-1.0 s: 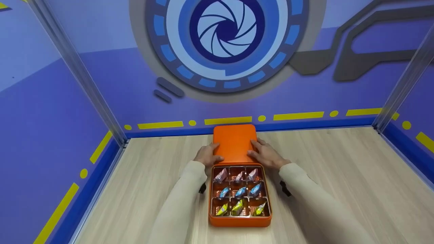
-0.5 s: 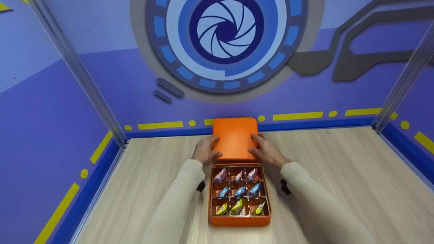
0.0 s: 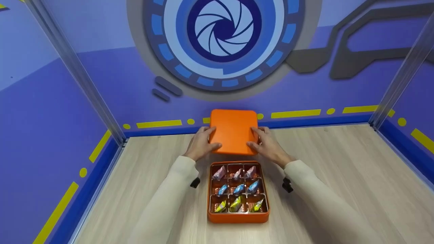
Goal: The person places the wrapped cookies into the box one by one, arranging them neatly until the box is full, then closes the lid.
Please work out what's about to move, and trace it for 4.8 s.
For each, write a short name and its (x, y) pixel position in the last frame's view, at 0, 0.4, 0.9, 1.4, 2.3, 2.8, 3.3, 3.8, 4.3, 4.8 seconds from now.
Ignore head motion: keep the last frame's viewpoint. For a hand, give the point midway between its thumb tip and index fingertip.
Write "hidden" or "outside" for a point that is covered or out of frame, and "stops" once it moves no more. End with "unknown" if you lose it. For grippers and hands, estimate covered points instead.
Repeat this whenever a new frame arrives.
orange box lid: (234, 131) (234, 133) (232, 145) (235, 159) (236, 173) (237, 183) (237, 183) stops
left hand: (222, 138) (221, 140) (219, 154) (220, 166) (213, 176) (216, 183) (216, 184) (216, 187) (217, 186) (216, 183)
right hand: (251, 137) (252, 139) (252, 150) (254, 161) (259, 171) (260, 178) (260, 180) (259, 183) (259, 182) (258, 179)

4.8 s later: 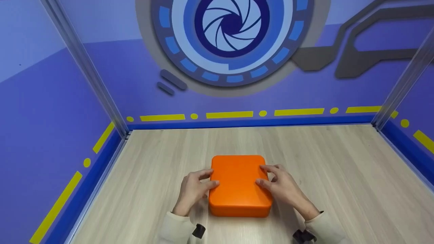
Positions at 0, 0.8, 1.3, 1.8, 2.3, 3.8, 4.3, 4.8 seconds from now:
left hand: (219, 177) (220, 165) (221, 167) (221, 180) (222, 188) (222, 177) stops
right hand: (260, 174) (259, 165) (260, 166) (261, 177) (263, 189) (258, 175) stops

